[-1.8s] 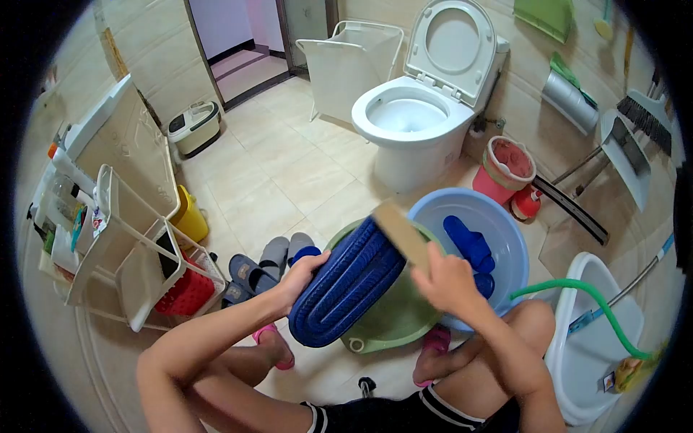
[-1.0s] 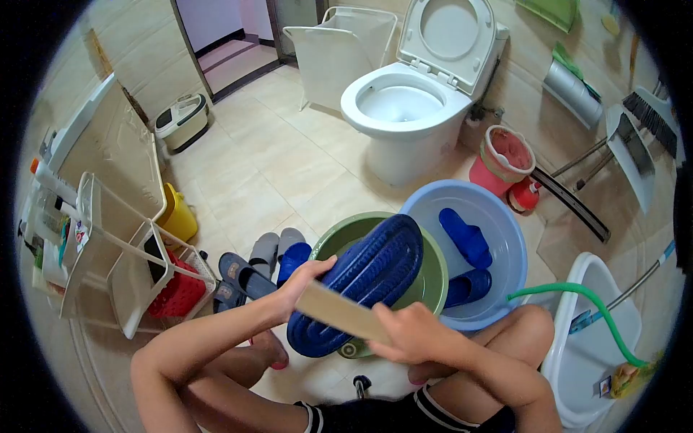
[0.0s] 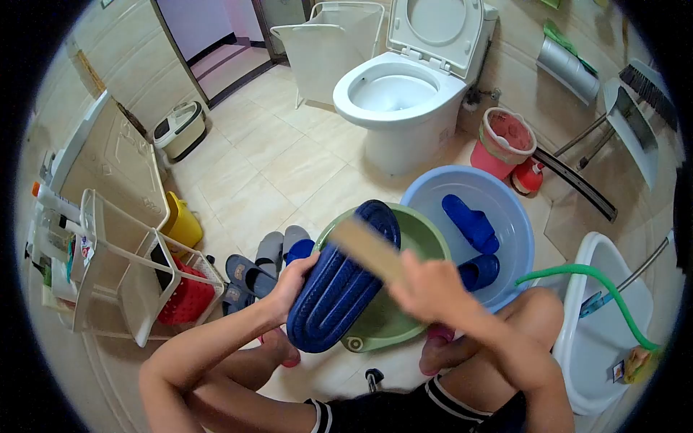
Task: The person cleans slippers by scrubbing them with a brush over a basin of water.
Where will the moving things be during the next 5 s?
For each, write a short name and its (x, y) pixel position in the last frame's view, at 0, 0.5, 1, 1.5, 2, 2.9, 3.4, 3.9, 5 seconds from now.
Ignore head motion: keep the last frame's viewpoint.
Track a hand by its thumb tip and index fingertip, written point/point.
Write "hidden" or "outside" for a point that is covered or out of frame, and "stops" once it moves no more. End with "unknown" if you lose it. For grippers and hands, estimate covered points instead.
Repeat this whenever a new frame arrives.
dark blue slipper: (343, 277) (333, 279) (325, 289) (316, 280) (322, 299) (337, 278) (345, 271) (342, 255) (344, 244)
wooden scrub brush: (371, 252) (380, 238) (374, 252) (354, 281) (358, 273) (395, 234) (410, 218) (409, 216) (347, 284)
left hand: (317, 252)/(340, 266) (305, 254)/(331, 269) (306, 257)/(327, 277) (301, 263)/(308, 281) (325, 293)/(310, 300) (328, 254)/(320, 275) (320, 232)/(341, 253) (318, 224)/(347, 237) (313, 222)/(336, 240)
right hand: (390, 285)/(411, 270) (387, 282)/(407, 265) (382, 288)/(403, 271) (373, 315)/(390, 294) (371, 310)/(393, 294) (396, 267)/(416, 259) (409, 252)/(426, 246) (417, 254)/(433, 244) (368, 317)/(383, 294)

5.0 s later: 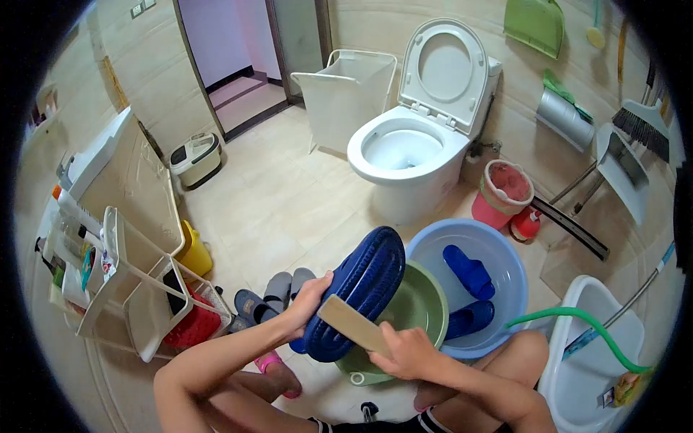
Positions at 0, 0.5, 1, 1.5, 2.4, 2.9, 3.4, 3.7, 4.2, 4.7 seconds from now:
dark blue slipper: (355, 292) (338, 305) (339, 288) (337, 305) (327, 312) (321, 309) (324, 310) (328, 314) (333, 323) (340, 320)
wooden scrub brush: (356, 326) (341, 336) (340, 313) (338, 335) (336, 354) (390, 278) (379, 276) (336, 321) (371, 290) (359, 316)
left hand: (330, 272)/(348, 288) (316, 285)/(333, 301) (311, 271)/(329, 285) (307, 285)/(327, 299) (301, 288)/(320, 304) (285, 289)/(308, 305) (293, 289)/(315, 304) (295, 290)/(316, 306) (311, 297)/(331, 312) (317, 296)/(338, 311)
right hand: (373, 353)/(386, 335) (360, 363)/(371, 342) (359, 342)/(370, 322) (359, 363)/(370, 341) (361, 369)/(371, 348) (380, 302)/(390, 295) (365, 314)/(380, 301) (352, 353)/(365, 336) (369, 320)/(384, 319) (358, 347)/(371, 344)

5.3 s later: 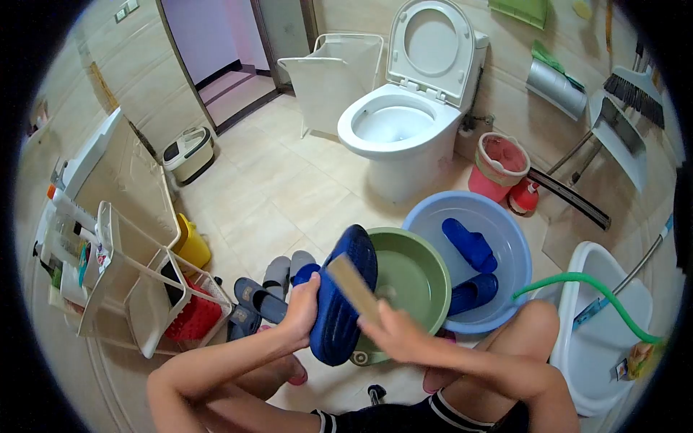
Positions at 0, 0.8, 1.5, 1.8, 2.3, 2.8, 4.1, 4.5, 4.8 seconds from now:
dark blue slipper: (343, 296) (331, 284) (346, 290) (347, 295) (341, 289) (341, 283) (339, 291) stops
wooden scrub brush: (356, 290) (340, 316) (361, 280) (378, 260) (370, 271) (351, 297) (347, 305) (369, 272) (387, 251)
left hand: (316, 273)/(336, 288) (306, 259)/(325, 276) (328, 264)/(343, 281) (331, 268)/(347, 284) (328, 264)/(337, 280) (321, 260)/(339, 274) (318, 267)/(335, 282) stops
right hand: (360, 321)/(382, 321) (350, 348)/(371, 339) (361, 312)/(371, 312) (376, 286)/(395, 287) (372, 304)/(395, 299) (361, 329)/(383, 316) (362, 331)/(379, 314) (373, 307)/(388, 297) (391, 278)/(409, 272)

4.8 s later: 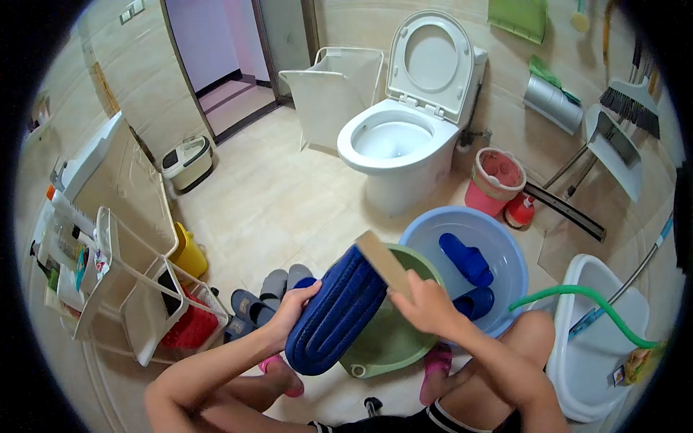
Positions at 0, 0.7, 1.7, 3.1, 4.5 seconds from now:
wooden scrub brush: (387, 266) (354, 313) (341, 333) (352, 313) (350, 316)
right hand: (391, 294)/(408, 287) (372, 343)/(388, 323) (356, 363)/(371, 342) (364, 340)/(379, 326) (367, 342)/(385, 326)

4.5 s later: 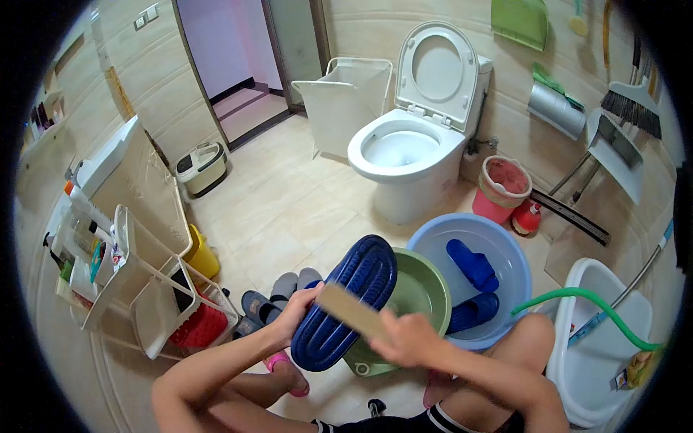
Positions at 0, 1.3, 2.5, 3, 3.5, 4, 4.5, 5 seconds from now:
wooden scrub brush: (355, 313) (373, 282) (348, 334) (358, 316) (357, 312) (374, 284) (383, 279) (391, 264)
left hand: (321, 282)/(339, 297) (326, 279)/(347, 293) (332, 281)/(351, 296) (333, 289)/(351, 301) (329, 287)/(349, 298) (328, 285)/(349, 298) (328, 286)/(348, 300) (335, 282)/(355, 296)
right hand: (370, 337)/(388, 323) (383, 313)/(401, 300) (375, 351)/(387, 328) (379, 337)/(394, 318) (378, 335)/(393, 316) (386, 316)/(403, 301) (396, 306)/(411, 292) (401, 294)/(418, 283)

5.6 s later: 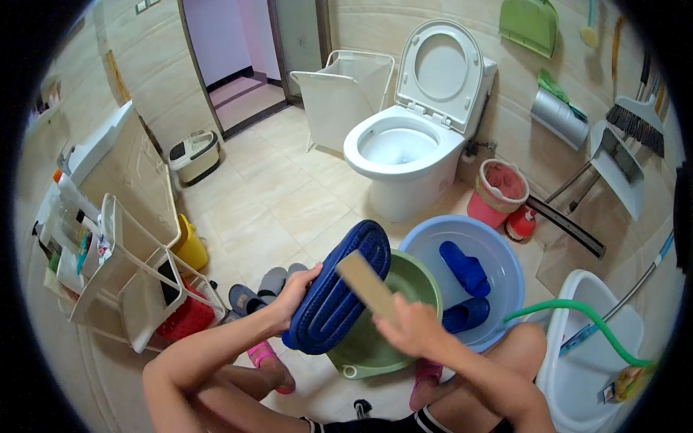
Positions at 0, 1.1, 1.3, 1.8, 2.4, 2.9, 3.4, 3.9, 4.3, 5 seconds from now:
dark blue slipper: (338, 287) (325, 302) (326, 293) (326, 289) (332, 293) (320, 295) (325, 304) (316, 302) (311, 308) (317, 307)
wooden scrub brush: (369, 288) (386, 273) (359, 303) (353, 316) (384, 275) (362, 299) (378, 285) (355, 305) (337, 314) (355, 303)
left hand: (321, 266)/(341, 281) (326, 276)/(325, 294) (324, 278)/(315, 293) (319, 274)/(314, 289) (332, 305)/(313, 306) (325, 326)/(319, 322) (329, 333)/(327, 331) (325, 334)/(326, 327) (318, 338)/(317, 335) (324, 329)/(316, 326)
right hand: (377, 325)/(394, 312) (395, 302)/(415, 292) (375, 335)/(393, 321) (370, 344)/(390, 328) (395, 306)/(414, 297) (370, 329)/(387, 321) (383, 313)/(398, 307) (362, 338)/(377, 326) (352, 345)/(368, 334) (370, 327)/(385, 319)

